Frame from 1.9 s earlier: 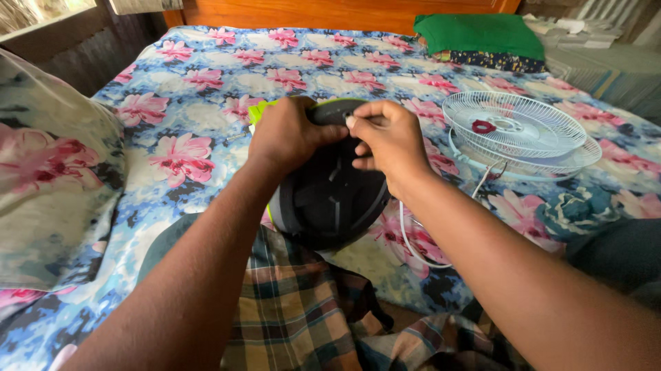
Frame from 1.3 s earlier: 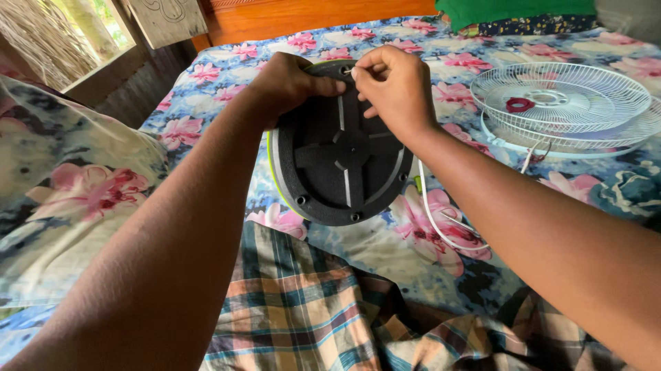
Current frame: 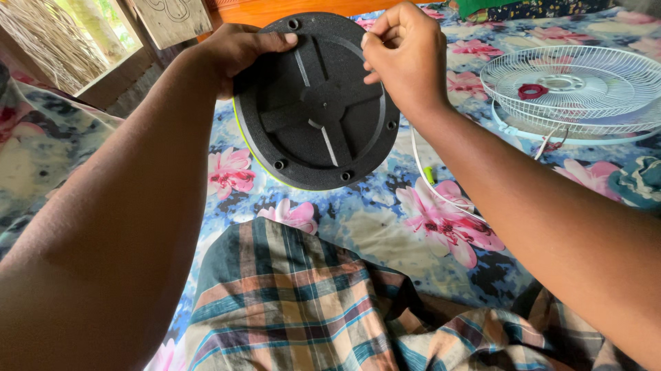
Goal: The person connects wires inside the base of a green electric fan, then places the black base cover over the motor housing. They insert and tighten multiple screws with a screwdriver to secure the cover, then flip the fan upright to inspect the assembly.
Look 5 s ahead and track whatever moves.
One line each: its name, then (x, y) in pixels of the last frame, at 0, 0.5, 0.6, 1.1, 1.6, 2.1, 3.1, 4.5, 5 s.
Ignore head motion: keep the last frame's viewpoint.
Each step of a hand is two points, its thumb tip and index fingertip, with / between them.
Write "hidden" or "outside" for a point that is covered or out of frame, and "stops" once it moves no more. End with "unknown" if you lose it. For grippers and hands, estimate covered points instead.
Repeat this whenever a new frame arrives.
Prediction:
green electric fan with black base cover: (318, 103) (316, 108) (318, 111) (312, 89) (289, 100) (282, 105) (296, 103) (343, 173) (344, 171)
left hand: (294, 41)/(289, 49) (294, 48)/(290, 56) (294, 48)/(292, 58) (254, 72)/(229, 55) (228, 89)/(208, 65) (217, 89)/(205, 71) (227, 78)/(227, 84) (340, 148)/(314, 134) (338, 153)/(311, 136)
right hand: (367, 35)/(374, 34) (407, 72)/(401, 88) (390, 67)/(382, 91) (382, 48)/(365, 73) (351, 43)/(340, 70) (342, 45)/(331, 70) (369, 50)/(358, 69) (348, 127)/(345, 122) (397, 137)/(401, 134)

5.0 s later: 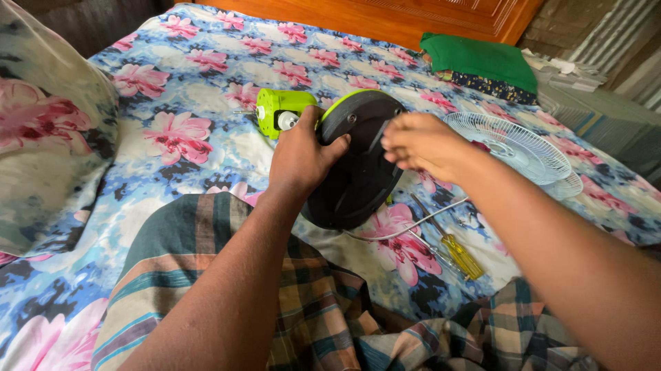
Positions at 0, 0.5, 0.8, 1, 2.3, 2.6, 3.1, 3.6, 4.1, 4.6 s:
yellow-handled screwdriver: (449, 241) (443, 244) (502, 215) (528, 194) (453, 160) (451, 175) (461, 165) (453, 170) (453, 169) (438, 175)
small metal screw: (351, 118) (352, 121) (356, 119) (365, 121) (366, 126) (369, 129) (372, 128) (371, 126) (368, 129) (366, 133)
left hand: (348, 139)/(320, 115) (354, 128)/(325, 109) (361, 127)/(332, 112) (368, 130)/(338, 116) (370, 133)/(341, 120) (372, 137)/(343, 124) (373, 137)/(344, 123) (372, 136)/(344, 123) (363, 151)/(345, 115) (364, 156)/(355, 121)
right hand: (391, 141)/(394, 140) (441, 248)/(449, 246) (495, 216)/(506, 223) (537, 201)/(546, 202) (491, 158)/(480, 168) (489, 180)/(479, 194) (490, 186)/(492, 174) (485, 179)/(480, 189) (478, 179)/(468, 198) (453, 183)/(431, 195)

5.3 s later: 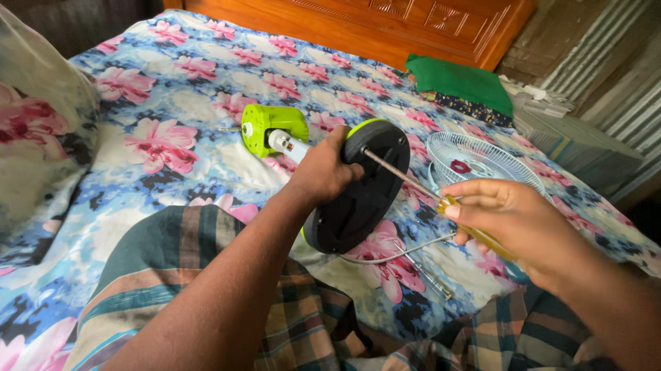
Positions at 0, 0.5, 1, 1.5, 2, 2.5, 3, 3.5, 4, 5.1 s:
green electric fan with black base cover: (347, 183) (352, 181) (355, 180) (355, 183) (352, 181) (352, 185) (354, 179) (355, 181) (353, 180) (357, 172)
yellow-handled screwdriver: (441, 202) (441, 199) (446, 195) (445, 197) (437, 196) (431, 207) (440, 191) (432, 210) (417, 291) (410, 292)
right hand: (460, 207)/(455, 200) (464, 212)/(456, 195) (469, 203)/(454, 204) (463, 200)/(450, 204) (443, 206)/(433, 194) (438, 206)/(421, 193) (444, 175)/(428, 199) (431, 191)/(415, 204) (422, 279)/(418, 278) (452, 229)/(460, 223)

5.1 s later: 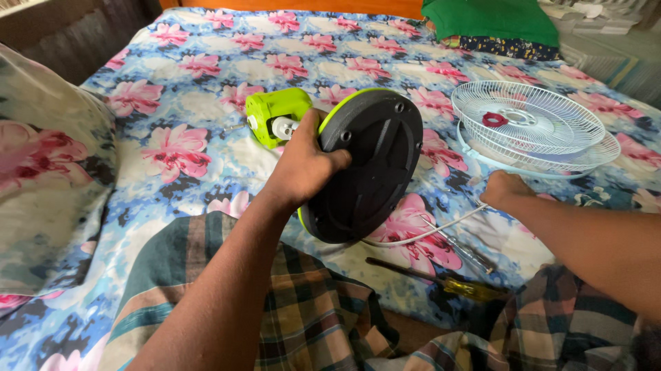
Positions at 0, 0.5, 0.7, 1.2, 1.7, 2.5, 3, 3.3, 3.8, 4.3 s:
green electric fan with black base cover: (351, 163) (344, 165) (342, 166) (341, 165) (360, 133) (380, 172) (379, 177) (382, 176) (378, 179) (378, 181)
small metal screw: (346, 135) (294, 170) (286, 178) (280, 181) hidden hidden hidden hidden hidden hidden
small metal screw: hidden hidden hidden hidden hidden (429, 113) (466, 163) (475, 158) (429, 145) (412, 133)
left hand: (346, 158)/(332, 129) (310, 188)/(294, 156) (304, 198)/(282, 170) (303, 198)/(280, 173) (309, 198)/(288, 176) (373, 150)/(344, 124) (395, 154)/(369, 110) (404, 145)/(385, 107) (407, 147)/(389, 112) (406, 149)/(385, 116)
right hand: (484, 199)/(493, 190) (476, 187)/(477, 190) (470, 177)/(469, 178) (398, 181)/(390, 165) (422, 112)/(413, 95) (457, 119)/(440, 114) (481, 163)/(476, 166) (486, 154)/(477, 152) (442, 140)/(437, 135) (420, 135)/(417, 128)

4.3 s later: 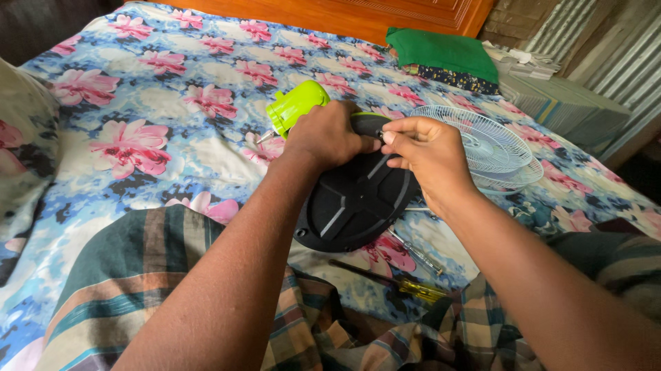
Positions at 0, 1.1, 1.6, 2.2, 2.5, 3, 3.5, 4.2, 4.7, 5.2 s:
green electric fan with black base cover: (349, 177) (344, 171) (351, 178) (351, 180) (350, 179) (350, 180) (348, 181) (339, 183) (333, 180) (331, 183)
yellow-handled screwdriver: (397, 283) (393, 260) (488, 186) (474, 181) (476, 175) (471, 182) (475, 176) (468, 186) (461, 180) (445, 179)
small metal screw: (381, 135) (374, 133) (378, 133) (384, 133) (385, 133) (383, 135) (381, 135) (377, 138) (371, 136) (369, 140)
left hand: (376, 148)/(358, 119) (371, 148)/(360, 119) (381, 145)/(360, 126) (380, 145)/(360, 124) (380, 145)/(359, 124) (379, 146)/(358, 126) (376, 148)/(358, 127) (368, 153)/(350, 128) (364, 157)/(342, 120) (358, 157)/(338, 120)
right hand: (389, 137)/(386, 131) (396, 280)/(395, 261) (506, 205)/(502, 186) (487, 205)/(481, 173) (495, 172)/(482, 185) (497, 207)/(501, 190) (502, 186)/(501, 182) (484, 189)/(474, 196) (464, 191)/(452, 178) (450, 186)/(433, 180)

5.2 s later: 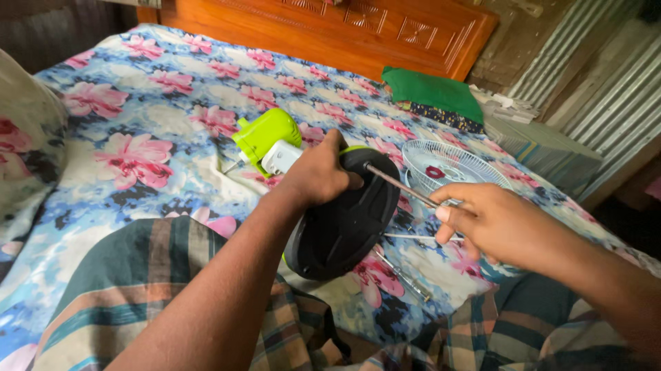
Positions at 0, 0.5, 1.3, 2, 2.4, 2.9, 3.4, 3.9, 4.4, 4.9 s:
green electric fan with black base cover: (330, 204) (329, 203) (334, 197) (340, 197) (346, 182) (356, 180) (352, 178) (352, 180) (353, 181) (382, 175)
yellow-handled screwdriver: (438, 207) (433, 206) (400, 283) (410, 288) stops
small metal screw: (368, 166) (364, 167) (366, 159) (373, 158) (387, 150) (401, 147) (399, 148) (398, 150) (397, 150) hidden
left hand: (358, 181)/(340, 146) (357, 183)/(338, 148) (354, 176)/(339, 144) (354, 189)/(350, 146) (337, 219)/(318, 195) (350, 201)/(325, 197) (349, 203)/(326, 196) (348, 205)/(325, 197) (348, 210)/(324, 195) (410, 128)/(382, 110)
right hand: (442, 213)/(426, 207) (432, 195)/(417, 207) (393, 262)/(392, 262) (423, 241)/(433, 244) (427, 204)/(428, 206) (369, 195)/(363, 189) (356, 190)/(364, 184) (355, 194)/(354, 193) (418, 180)/(419, 180) (398, 243)/(399, 251)

